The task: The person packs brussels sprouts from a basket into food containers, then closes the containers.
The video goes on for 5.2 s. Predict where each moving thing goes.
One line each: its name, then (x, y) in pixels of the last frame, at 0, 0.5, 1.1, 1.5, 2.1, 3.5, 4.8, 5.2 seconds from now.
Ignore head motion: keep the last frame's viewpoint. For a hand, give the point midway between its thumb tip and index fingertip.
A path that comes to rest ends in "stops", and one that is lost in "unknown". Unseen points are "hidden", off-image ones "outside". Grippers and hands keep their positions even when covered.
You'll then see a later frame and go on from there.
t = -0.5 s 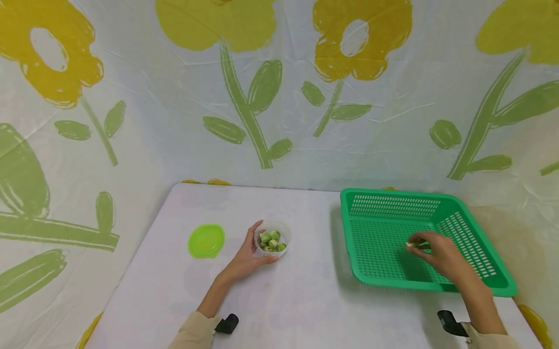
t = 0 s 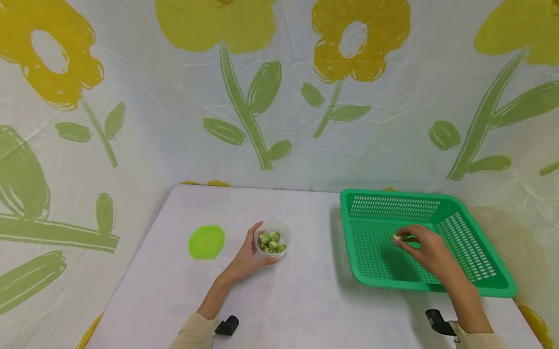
small pale brussels sprout: (397, 238) (386, 229) (368, 221) (352, 215) (325, 214) (279, 230) (277, 238) (278, 237)
right hand: (398, 243) (386, 234) (369, 225) (352, 218) (324, 218) (277, 233) (276, 242) (281, 240)

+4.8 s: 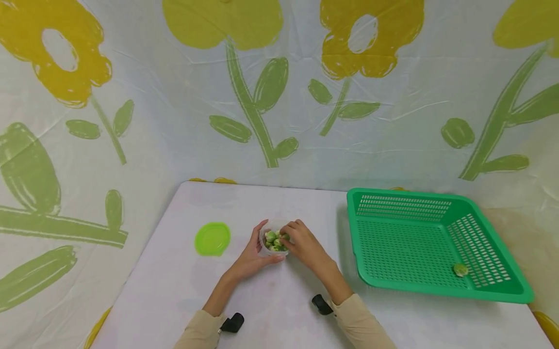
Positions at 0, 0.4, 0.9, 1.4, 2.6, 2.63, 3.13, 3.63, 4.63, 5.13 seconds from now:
right hand: (281, 240) (287, 239) (301, 232) (323, 228) (390, 230) (392, 230) (419, 235) (439, 244) unknown

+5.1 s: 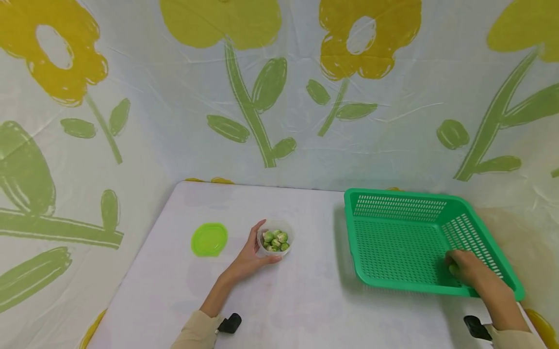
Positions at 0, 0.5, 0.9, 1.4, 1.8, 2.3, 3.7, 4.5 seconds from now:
green brussels sprout: hidden (440, 270) (420, 268) (402, 264) (386, 261) (370, 258) (350, 218) (311, 221)

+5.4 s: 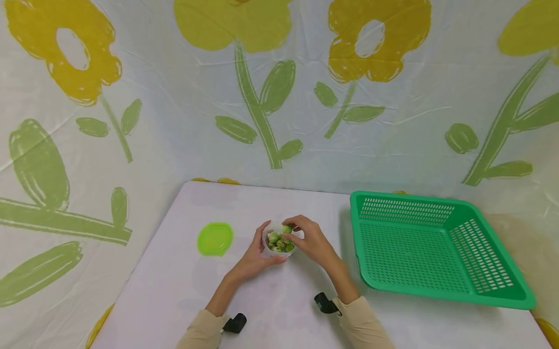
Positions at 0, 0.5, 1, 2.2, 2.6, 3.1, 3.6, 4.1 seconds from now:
green brussels sprout: (286, 230) (277, 238) (274, 241) stops
left hand: (278, 239) (277, 239) (277, 239) (278, 239) (278, 239) (278, 238) (274, 237) (250, 232)
right hand: (284, 232) (274, 240) (273, 244) (290, 239) (287, 243) (285, 238) stops

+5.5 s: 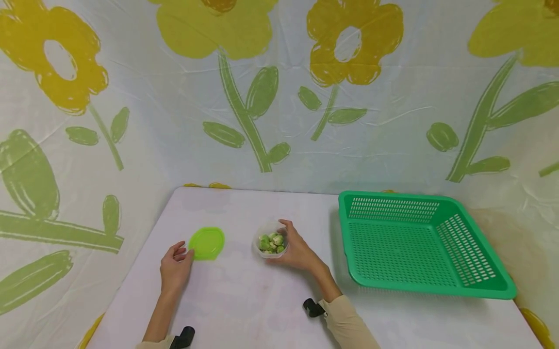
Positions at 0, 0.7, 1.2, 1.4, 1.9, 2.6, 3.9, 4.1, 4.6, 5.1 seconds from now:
lime green plastic lid: (207, 243) (206, 245) (207, 247) (208, 246) (215, 242) (234, 234) (269, 234) (270, 235) stops
left hand: (186, 248) (187, 251) (189, 251) (192, 250) (198, 247) (219, 236) (254, 236) (255, 238) (256, 239) (258, 234)

